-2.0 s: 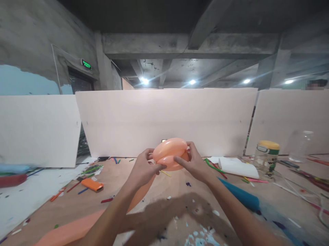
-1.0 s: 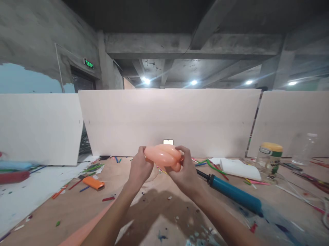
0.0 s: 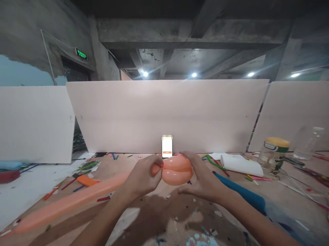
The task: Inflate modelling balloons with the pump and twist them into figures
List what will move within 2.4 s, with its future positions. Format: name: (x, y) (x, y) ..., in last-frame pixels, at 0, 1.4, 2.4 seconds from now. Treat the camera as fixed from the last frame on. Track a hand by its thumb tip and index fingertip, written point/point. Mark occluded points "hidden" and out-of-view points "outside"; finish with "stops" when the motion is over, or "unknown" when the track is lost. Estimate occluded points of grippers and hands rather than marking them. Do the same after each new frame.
long orange twisted balloon: (105, 187) (114, 192) (115, 195)
left hand: (160, 171)/(164, 168) (175, 162)/(177, 153) (168, 155)/(169, 145)
right hand: (180, 184)/(179, 153) (186, 159)/(186, 146) (191, 139)/(183, 138)

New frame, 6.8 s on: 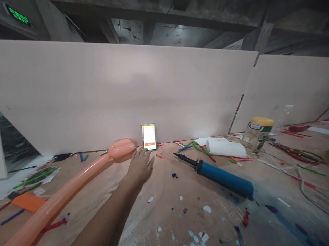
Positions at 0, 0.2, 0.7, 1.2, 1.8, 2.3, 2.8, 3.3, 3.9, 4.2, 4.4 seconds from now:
blue balloon hand pump: (220, 176) (220, 176) (220, 176) (220, 176) (207, 170) (201, 195) (202, 195) (205, 196) (218, 202) (221, 200) (222, 200)
red modelling balloon: hidden hidden (200, 145) (146, 171) (146, 158) (150, 170) (147, 175) (150, 167) (148, 162) (149, 164) (149, 168)
left hand: (153, 159)/(153, 152) (151, 161)/(152, 155) (159, 170)/(159, 165) (148, 155)/(153, 161) (151, 161)/(147, 171) (153, 172)/(150, 177) (153, 174)/(149, 175) (150, 168)/(153, 172) (146, 164)/(150, 168) (148, 165)/(151, 174) (148, 167)/(151, 176)

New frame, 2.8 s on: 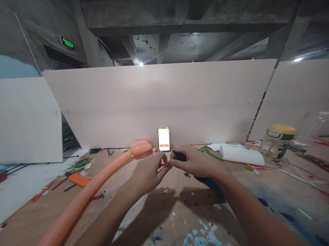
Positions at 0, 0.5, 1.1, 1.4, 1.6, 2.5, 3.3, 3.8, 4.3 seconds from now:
blue balloon hand pump: (208, 182) (211, 182) (221, 187) (225, 187) (225, 188) (223, 188) (196, 197) (208, 191) (195, 191)
red modelling balloon: (166, 165) (168, 159) (166, 156) (167, 157) (167, 160) (169, 165) hidden hidden hidden
left hand: (169, 165)/(166, 166) (168, 160)/(169, 164) (165, 156)/(167, 161) (166, 157)/(168, 165) (166, 159)/(168, 167) (168, 163)/(171, 169) (155, 184)/(157, 190) (156, 186)/(156, 191) (153, 178)/(152, 184)
right hand: (169, 160)/(176, 166) (170, 159)/(177, 165) (177, 157)/(176, 165) (179, 158)/(182, 166) (178, 160)/(184, 168) (175, 164)/(184, 174) (161, 145)/(172, 142) (159, 144)/(171, 139) (159, 154)/(167, 148)

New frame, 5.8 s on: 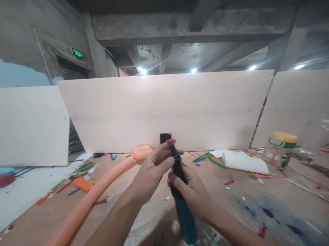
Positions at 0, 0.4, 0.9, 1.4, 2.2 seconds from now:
red modelling balloon: (171, 142) (166, 146) (164, 145) (164, 146) (161, 145)
left hand: (174, 157)/(174, 142) (166, 150)/(171, 151) (165, 150)/(171, 147) (164, 148)/(171, 151) (164, 151)/(172, 147)
right hand: (171, 173)/(171, 178) (166, 179)/(165, 180) (165, 180)/(163, 181) (165, 180)/(161, 173) (165, 182)/(162, 176)

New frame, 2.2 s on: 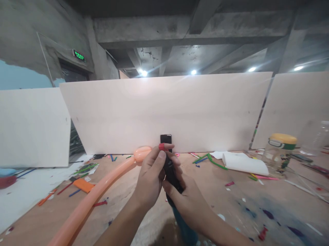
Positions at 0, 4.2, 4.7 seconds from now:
blue balloon hand pump: (178, 206) (166, 244) (166, 223)
red modelling balloon: (161, 146) (138, 130) (142, 131)
left hand: (164, 152)/(172, 148) (145, 160)/(144, 165) (151, 160)/(150, 166)

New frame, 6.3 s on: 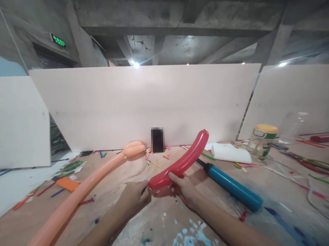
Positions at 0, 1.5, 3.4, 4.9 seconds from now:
red modelling balloon: (184, 164) (176, 159) (149, 182) (138, 145)
left hand: (148, 187)/(147, 196) (161, 190)/(164, 199) (171, 215)/(169, 182) (147, 145)/(151, 145)
right hand: (169, 172)/(170, 179) (170, 171)/(162, 173) unknown

